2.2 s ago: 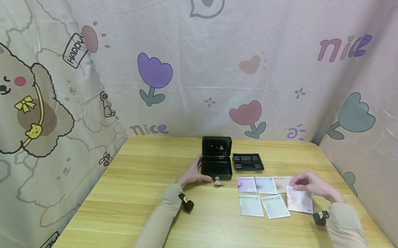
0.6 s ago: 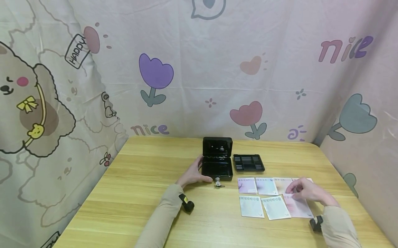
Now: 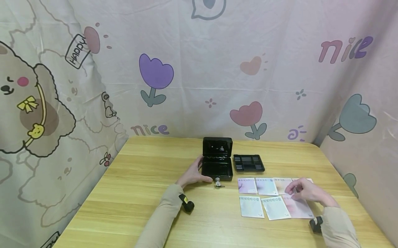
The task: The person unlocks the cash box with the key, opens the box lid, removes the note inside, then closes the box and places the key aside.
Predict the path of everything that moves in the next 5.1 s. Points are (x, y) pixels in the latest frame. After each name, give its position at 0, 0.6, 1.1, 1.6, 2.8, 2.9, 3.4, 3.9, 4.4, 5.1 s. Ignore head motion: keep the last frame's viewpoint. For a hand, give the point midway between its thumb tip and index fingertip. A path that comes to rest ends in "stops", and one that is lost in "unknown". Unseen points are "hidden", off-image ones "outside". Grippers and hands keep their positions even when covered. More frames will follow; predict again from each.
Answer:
black coin tray: (249, 163) (249, 163) (249, 163) (249, 163) (247, 163) (247, 163) (247, 163) (248, 161) (247, 162) (240, 164)
right hand: (289, 199) (280, 178) (263, 166) (252, 163) (245, 165) (246, 166) (248, 166) (248, 165) (248, 165) (240, 167)

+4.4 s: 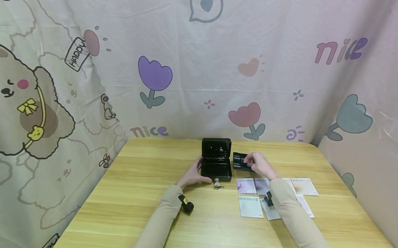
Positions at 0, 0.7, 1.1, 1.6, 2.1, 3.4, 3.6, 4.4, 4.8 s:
black coin tray: (246, 162) (239, 164) (233, 165) (224, 165) (219, 166) (216, 167) stops
right hand: (247, 165) (239, 167) (232, 168) (225, 168) (220, 168) (214, 169) (214, 170) (212, 170) (211, 166)

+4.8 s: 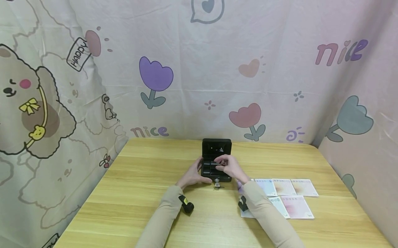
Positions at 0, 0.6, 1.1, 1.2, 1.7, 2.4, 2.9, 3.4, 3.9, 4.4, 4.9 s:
left hand: (204, 169) (203, 169) (202, 166) (202, 163) (199, 151) (198, 153) (196, 161) (191, 168) (192, 169) (197, 165) unknown
right hand: (212, 166) (215, 158) (228, 149) (228, 149) (229, 147) (231, 151) unknown

